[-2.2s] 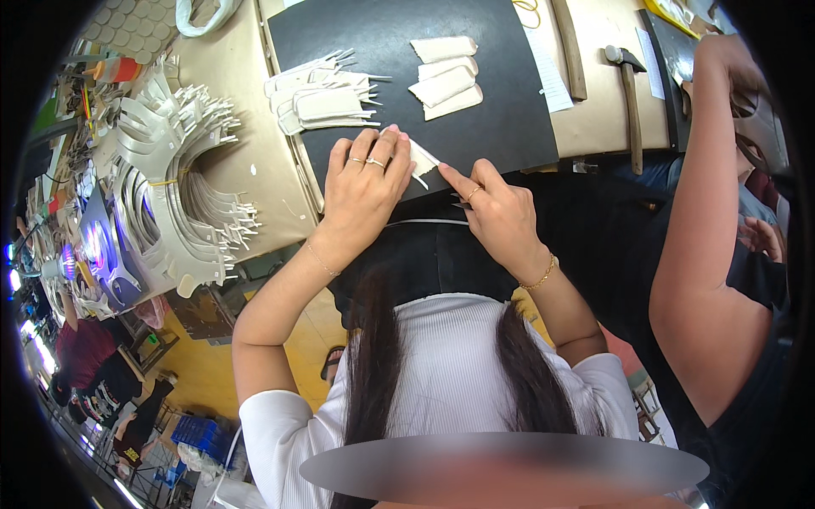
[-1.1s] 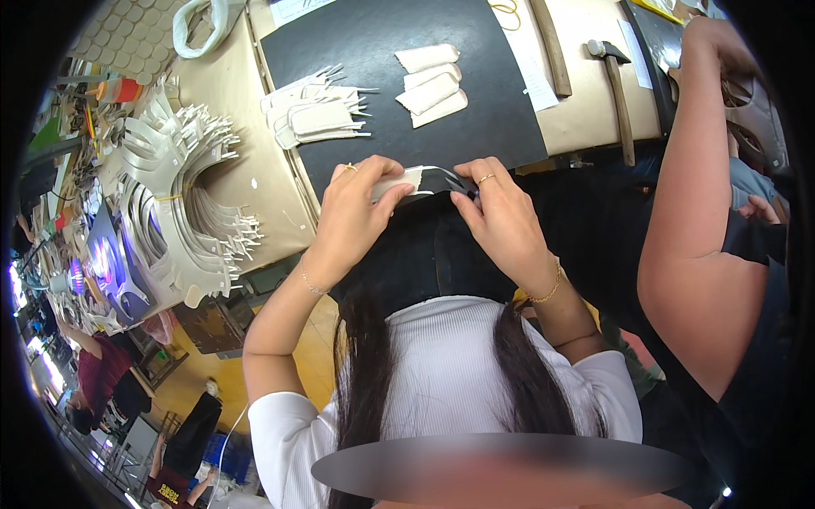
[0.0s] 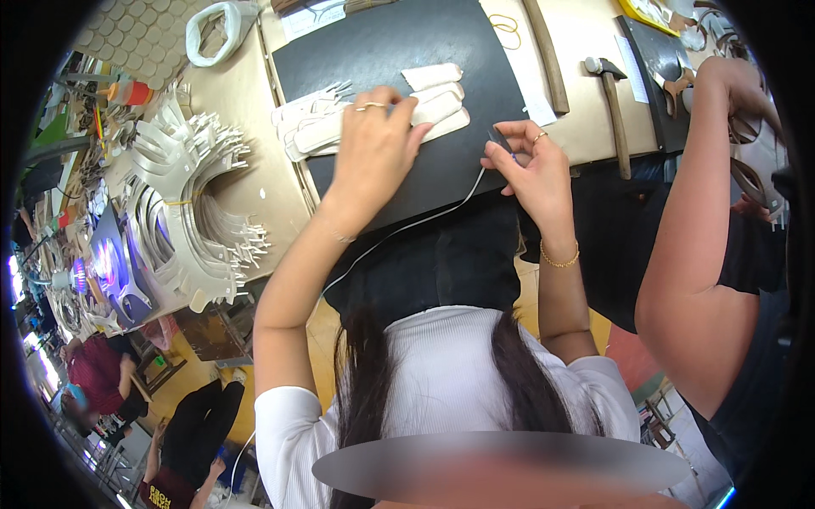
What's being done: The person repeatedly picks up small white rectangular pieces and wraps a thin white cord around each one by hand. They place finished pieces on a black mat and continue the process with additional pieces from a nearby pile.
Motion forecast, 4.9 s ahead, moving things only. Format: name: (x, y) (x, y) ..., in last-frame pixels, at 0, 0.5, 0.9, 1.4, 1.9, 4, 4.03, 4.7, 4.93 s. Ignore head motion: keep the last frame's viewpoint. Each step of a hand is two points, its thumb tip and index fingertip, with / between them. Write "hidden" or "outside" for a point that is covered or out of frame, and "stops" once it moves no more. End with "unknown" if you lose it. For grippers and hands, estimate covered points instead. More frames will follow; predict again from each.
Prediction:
small white rectangular piece: (434, 108) (442, 96) (437, 133) (430, 177) (431, 179) (415, 179) stops
thin white cord: (405, 228) (422, 220) (470, 191) (430, 222) (424, 213) (434, 216) stops
purple-handled thread snips: (503, 143) (510, 154) (516, 194) (486, 169) (491, 173) (478, 206) (479, 202) hidden hidden
left hand: (421, 130)/(410, 101) (444, 112)/(428, 106) (449, 193)/(438, 150) (432, 161)/(431, 157) (445, 156)/(445, 141) (426, 202)/(426, 191) (426, 207)/(422, 189) (414, 226)/(406, 192) (414, 227)/(406, 193)
right hand: (487, 144)/(495, 131) (493, 151)/(500, 140) (490, 156)/(489, 142) (463, 133)/(462, 121) (448, 169)/(450, 158) (439, 196)/(444, 182) (444, 190)/(450, 178) (421, 170)/(432, 178) (420, 169)/(432, 179)

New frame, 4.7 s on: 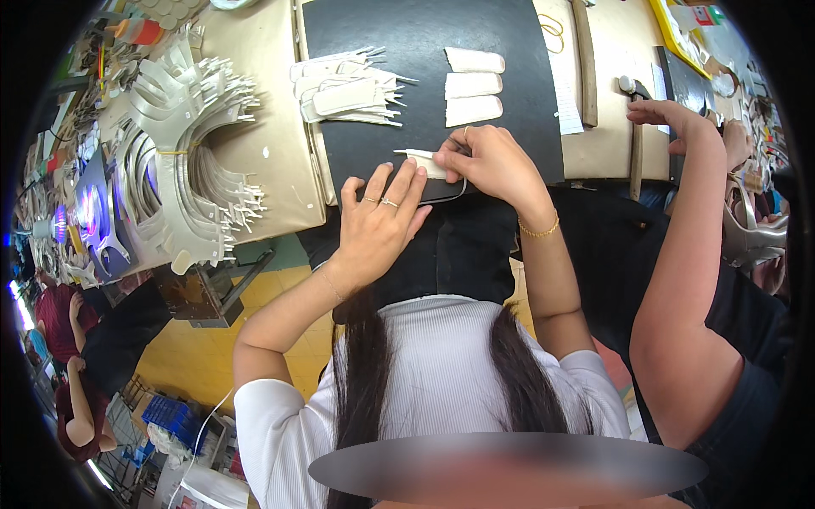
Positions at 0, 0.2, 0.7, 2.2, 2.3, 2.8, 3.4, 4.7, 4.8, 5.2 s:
small white rectangular piece: (429, 165) (429, 166) (429, 166) (453, 174) (454, 174) (454, 173) (441, 177) (439, 173) (439, 173) (431, 169)
thin white cord: (446, 199) (446, 199) (447, 199) (456, 210) (457, 212) (441, 225) (430, 225) (400, 234) stops
left hand: (421, 210)/(420, 173) (421, 210)/(420, 174) (420, 211)/(420, 174) (428, 186)/(458, 158) (430, 187)/(459, 158) (437, 184)/(460, 158) (421, 170)/(448, 150) (429, 173)/(435, 146) (428, 173)/(436, 146) (419, 171)/(433, 145)
right hand: (440, 154)/(448, 163) (439, 152)/(449, 165) (439, 153)/(449, 165) (481, 174)/(489, 160) (481, 181)/(487, 158) (478, 197)/(475, 172) (485, 195)/(464, 161) (460, 200)/(451, 164) (460, 203)/(450, 164) (454, 188)/(446, 158)

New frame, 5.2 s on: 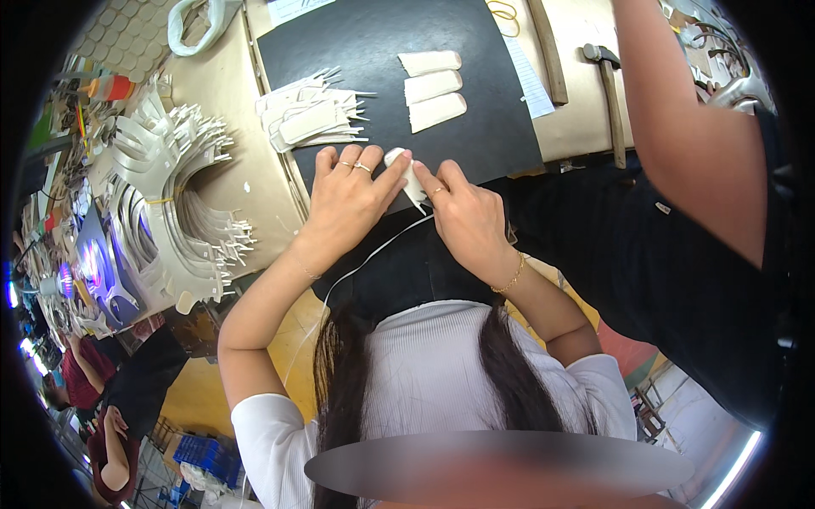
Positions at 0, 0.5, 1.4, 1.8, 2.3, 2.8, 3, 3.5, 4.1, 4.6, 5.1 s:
small white rectangular piece: (407, 177) (402, 170) (400, 186) (405, 198) (367, 160) (303, 128) stops
small white rectangular piece: (438, 112) (438, 112) (438, 112) (438, 112) (438, 112) (442, 108) (441, 133) (440, 196) stops
thin white cord: (385, 244) (390, 270) (385, 263) (383, 268) (384, 267) (412, 241) (434, 234) (453, 269) (450, 274) (452, 274) (445, 280)
purple-handled thread snips: hidden hidden (462, 200) (447, 202) (466, 180) (535, 192) (547, 188) (518, 191) (481, 195) (485, 201) (489, 208)
left hand: (396, 180)/(405, 153) (394, 182)/(392, 156) (397, 188)/(394, 169) (401, 208)/(396, 195) (361, 169)/(353, 151) (441, 136)/(441, 101) (439, 159)/(444, 122) (441, 195)/(434, 176) (443, 200)/(437, 215) (435, 214)/(439, 211) (425, 197)/(429, 191)
right hand: (434, 192)/(421, 164) (452, 201)/(426, 178) (446, 211)/(457, 184) (438, 209)/(441, 185) (448, 183)/(453, 157) (509, 149)/(518, 128) (535, 139)/(538, 120) (458, 196)/(458, 141) (441, 220)/(443, 156) (445, 219)/(451, 197) (454, 214)/(458, 202)

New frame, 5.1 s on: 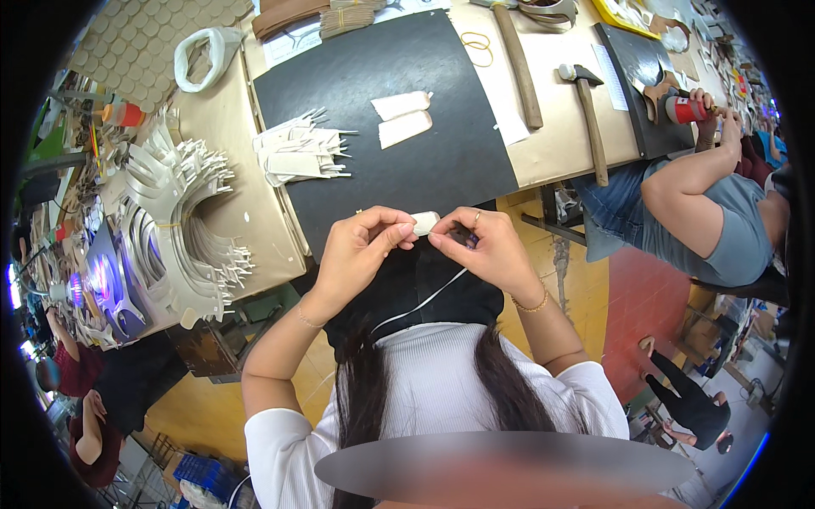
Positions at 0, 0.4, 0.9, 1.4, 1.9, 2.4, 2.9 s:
small white rectangular piece: (419, 223) (416, 221) (402, 205) (406, 206) (394, 207) (397, 208) (411, 209)
thin white cord: (425, 303) (446, 297) (434, 285) (420, 281) (416, 265) (417, 261) (429, 276)
purple-handled thread snips: (466, 234) (496, 210) (477, 199) hidden hidden hidden hidden
left hand: (404, 225)/(409, 220) (421, 261)/(424, 225) (412, 253)/(403, 209) stops
right hand: (432, 241)/(437, 230) (461, 208)/(464, 211) (445, 195)/(445, 197) (425, 196)/(433, 202) (397, 197)/(406, 200) (398, 194)/(409, 199) (435, 193)/(457, 201)

